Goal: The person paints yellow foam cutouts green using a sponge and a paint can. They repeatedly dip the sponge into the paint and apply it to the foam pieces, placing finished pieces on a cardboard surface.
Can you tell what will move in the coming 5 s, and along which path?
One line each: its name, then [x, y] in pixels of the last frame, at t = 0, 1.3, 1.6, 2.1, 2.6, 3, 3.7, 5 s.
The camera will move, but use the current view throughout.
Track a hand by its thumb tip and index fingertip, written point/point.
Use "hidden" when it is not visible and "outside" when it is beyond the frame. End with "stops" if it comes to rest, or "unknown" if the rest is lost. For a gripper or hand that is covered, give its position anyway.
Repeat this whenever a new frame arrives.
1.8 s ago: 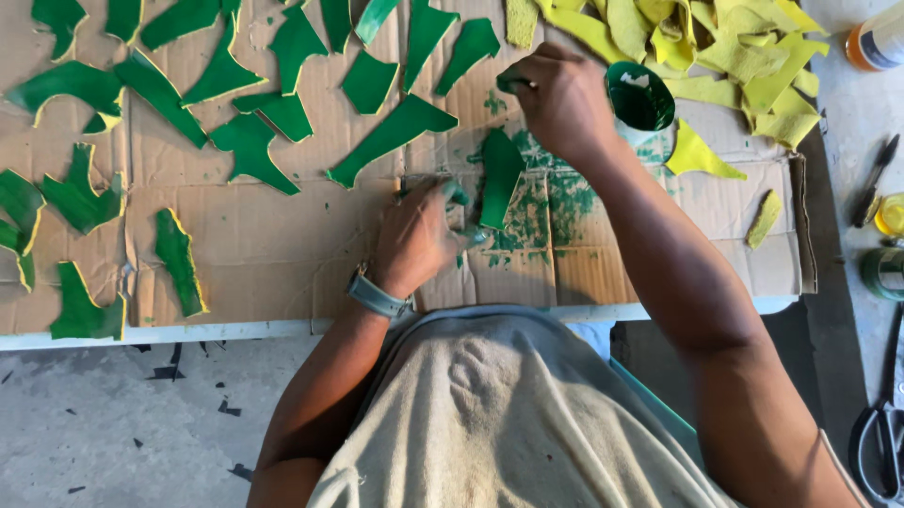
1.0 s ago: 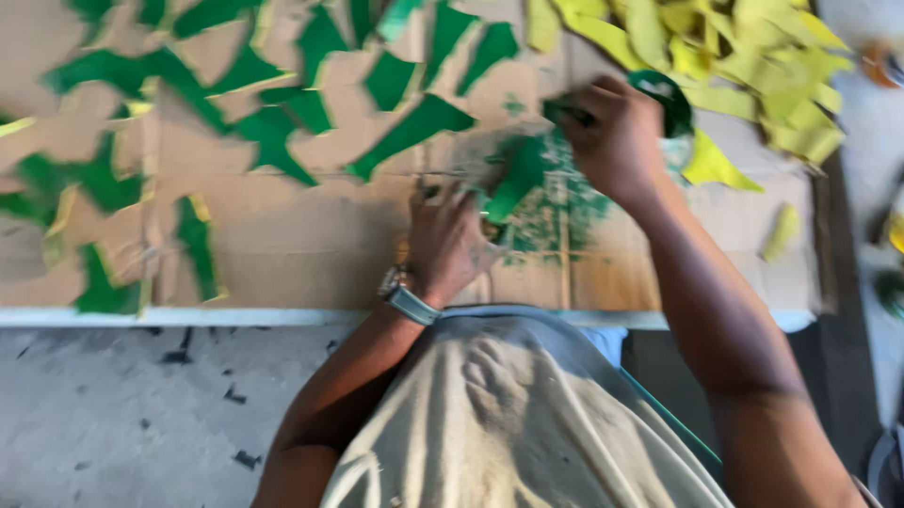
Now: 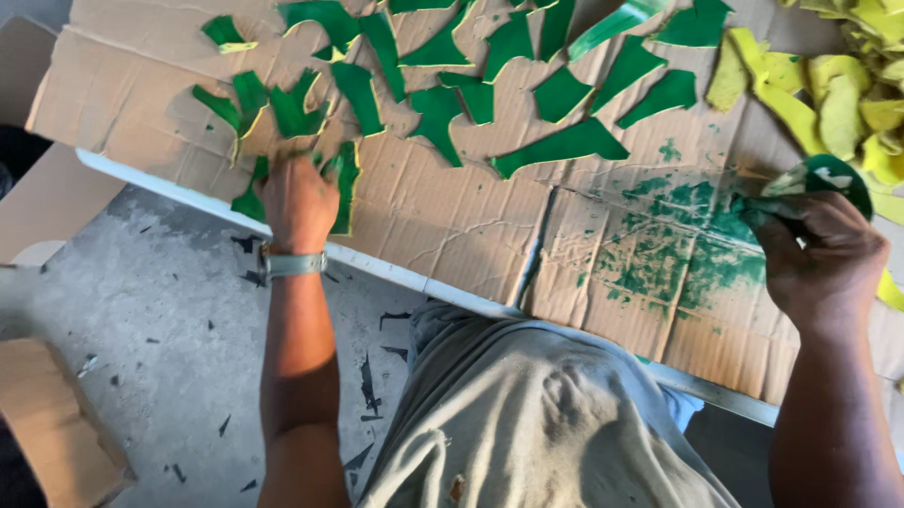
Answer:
small paint-soaked sponge: [744, 207] [840, 182] [764, 191] [600, 259] [643, 209] [625, 217] [562, 271] [684, 210]
long narrow green foam cutout: [343, 183] [439, 166] [545, 237] [607, 238] [598, 238] [596, 237] [598, 242] [422, 207]
left hand: [320, 176]/[310, 178] [414, 162]/[411, 152] [522, 222]/[527, 213] [531, 253]/[548, 212] [524, 241]/[555, 201] [519, 236]/[548, 204] [527, 227]/[536, 209] [419, 261]/[387, 240]
right hand: [756, 219]/[758, 209] [858, 190]/[863, 183] [770, 211]/[775, 199] [609, 277]/[601, 259] [655, 216]/[655, 209] [625, 230]/[626, 223] [585, 300]/[575, 269] [698, 222]/[702, 214]

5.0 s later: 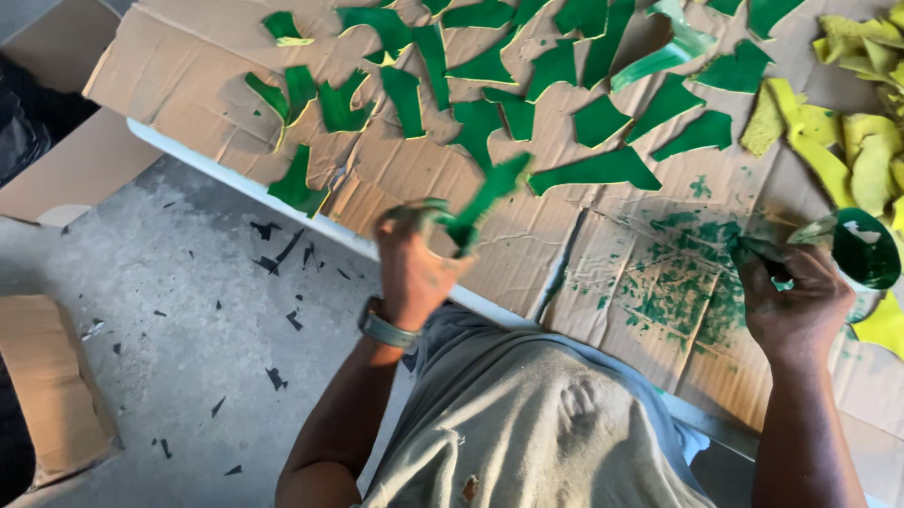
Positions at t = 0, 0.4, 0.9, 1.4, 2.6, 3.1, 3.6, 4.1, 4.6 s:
small paint-soaked sponge: [740, 251] [706, 257] [725, 250] [740, 242] [814, 270] [684, 267] [728, 269] [739, 290] [762, 297]
long narrow green foam cutout: [489, 195] [425, 176] [431, 184] stops
wide forked green foam cutout: [343, 107] [343, 107] [342, 76] [509, 116] [718, 286] [676, 272] [705, 275] [709, 281] [714, 290]
left hand: [473, 246]/[448, 220] [433, 229]/[405, 197] [351, 124]/[346, 111] [437, 183]/[451, 168] [640, 287]/[666, 248] [631, 267]/[667, 230] [642, 277]/[661, 240] [637, 279]/[664, 244] [643, 288]/[668, 248]
right hand: [752, 266]/[758, 259] [713, 265]/[718, 260] [736, 268]/[743, 258] [751, 258]/[761, 251] [813, 290]/[810, 272] [692, 287]/[695, 278] [715, 279]/[719, 271] [730, 304]/[728, 296] [760, 310]/[762, 297]

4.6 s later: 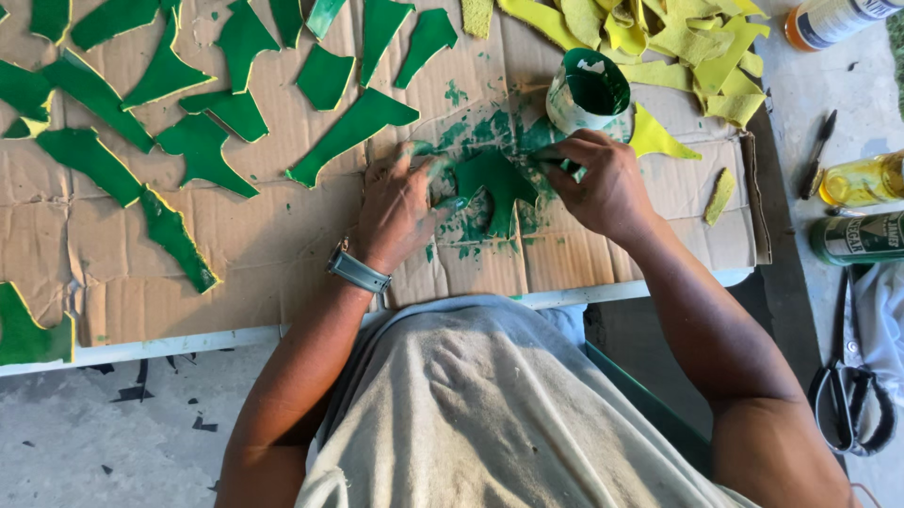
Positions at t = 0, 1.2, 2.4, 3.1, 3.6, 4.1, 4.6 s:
small paint-soaked sponge: [537, 159] [503, 217] [489, 134] [491, 160] [519, 178] [461, 183] [578, 118]
wide forked green foam cutout: [493, 181] [491, 178] [481, 181] [479, 178] [484, 180] [451, 185] [491, 181]
right hand: [541, 172]/[537, 159] [517, 222]/[512, 212] [504, 158]/[497, 143] [496, 182]/[493, 172] [529, 189]/[524, 181] [477, 190]/[472, 181] [586, 127]/[584, 110]

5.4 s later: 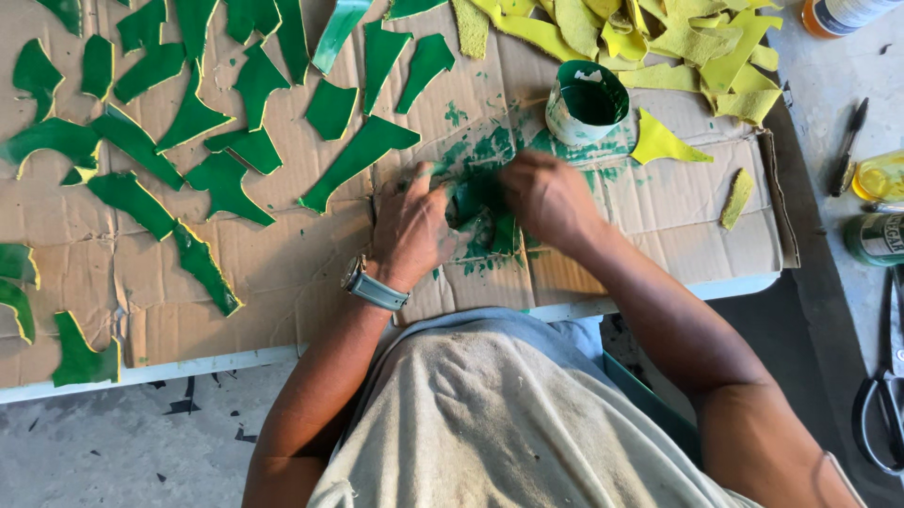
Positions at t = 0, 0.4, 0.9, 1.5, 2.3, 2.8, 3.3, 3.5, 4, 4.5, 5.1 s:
small paint-soaked sponge: [494, 181] [521, 156] [539, 143] [508, 153] [513, 175] [501, 183] [593, 83] [591, 98] [539, 143] [468, 184] [482, 219]
wide forked green foam cutout: [482, 198] [479, 208] [433, 187] [34, 218] [52, 226] stops
short pointed green foam cutout: [16, 262] [16, 262] [16, 262] [16, 262] [16, 262] outside [28, 210] [320, 208] [467, 191] [464, 193] [465, 199]
left hand: [457, 232]/[446, 200] [466, 233]/[454, 174] [380, 215]/[361, 175] outside [7, 376]/outside [44, 313]/[17, 303] [70, 306]/[62, 291] [275, 280]/[275, 261] [434, 256]/[447, 243] [429, 257]/[441, 238] [449, 251]/[442, 227]
right hand: [504, 190]/[505, 186] [532, 172]/[527, 157] [549, 148]/[554, 139] [518, 158]/[521, 146] [520, 172]/[513, 167] [512, 183]/[500, 173] [612, 81]/[612, 72] [606, 94]/[600, 95] [559, 163]/[547, 147] [475, 200]/[475, 192] [489, 228]/[478, 219]

